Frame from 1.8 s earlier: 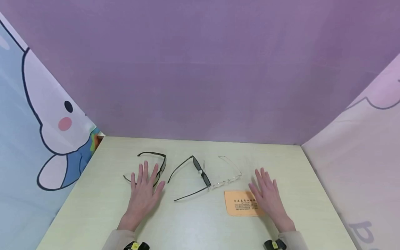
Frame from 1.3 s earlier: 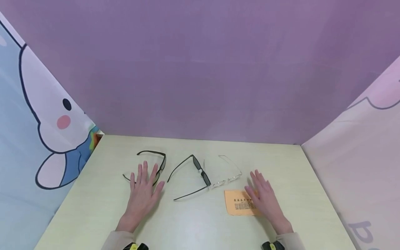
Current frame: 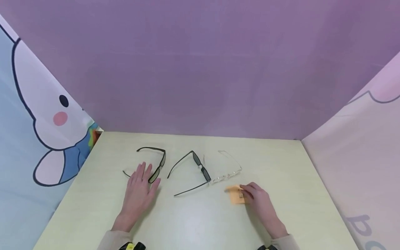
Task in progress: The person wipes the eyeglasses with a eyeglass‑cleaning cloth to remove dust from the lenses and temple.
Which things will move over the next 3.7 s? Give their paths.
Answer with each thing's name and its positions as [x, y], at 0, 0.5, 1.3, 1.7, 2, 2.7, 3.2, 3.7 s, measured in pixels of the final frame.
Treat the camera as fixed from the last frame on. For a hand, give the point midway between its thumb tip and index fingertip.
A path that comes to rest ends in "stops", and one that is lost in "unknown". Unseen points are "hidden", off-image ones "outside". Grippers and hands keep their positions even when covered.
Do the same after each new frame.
orange cleaning cloth: [239, 195] [241, 187] [237, 188] [236, 189] [236, 190] [234, 190] [232, 183] [226, 176]
black sunglasses with yellow lenses: [157, 165] [157, 165] [157, 165] [157, 164] [157, 164] [159, 165] [168, 157] [184, 159]
left hand: [153, 173] [147, 178] [146, 183] [148, 181] [148, 182] [148, 183] [156, 180] [172, 183]
right hand: [241, 190] [245, 185] [242, 186] [241, 187] [240, 187] [239, 187] [236, 182] [233, 177]

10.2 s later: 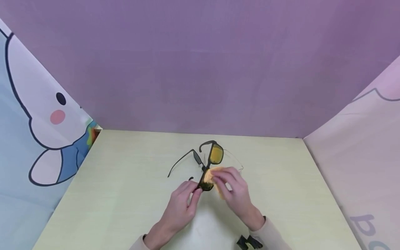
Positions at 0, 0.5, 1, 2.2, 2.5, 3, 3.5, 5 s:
orange cleaning cloth: [212, 176] [209, 182] [211, 181] [218, 163] [217, 161] [225, 161] [227, 159] [212, 174]
black sunglasses with yellow lenses: [209, 166] [209, 165] [208, 166] [210, 173] [210, 174] [212, 178] [214, 179] [210, 178]
left hand: [202, 191] [201, 191] [200, 190] [200, 196] [200, 196] [201, 199] [203, 200] [199, 200]
right hand: [212, 178] [209, 184] [210, 183] [218, 162] [216, 162] [224, 160] [226, 157] [215, 173]

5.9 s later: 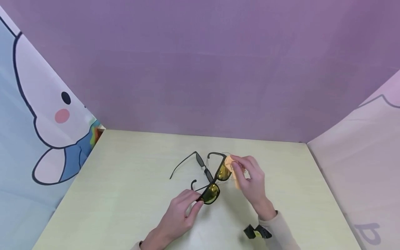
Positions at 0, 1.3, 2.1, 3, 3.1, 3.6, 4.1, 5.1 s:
orange cleaning cloth: [231, 165] [232, 167] [230, 171] [218, 182] [217, 182] [209, 186] [213, 192] [217, 191]
right hand: [230, 163] [231, 165] [230, 169] [218, 184] [216, 184] [207, 185] [208, 189] [205, 189]

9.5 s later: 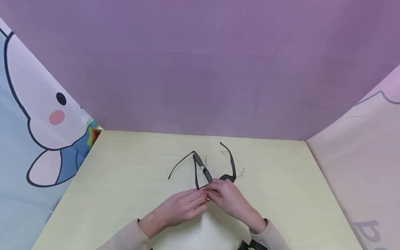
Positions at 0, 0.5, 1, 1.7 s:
orange cleaning cloth: [212, 194] [214, 193] [217, 186] [219, 184]
right hand: [203, 192] [204, 192] [217, 182] [218, 183]

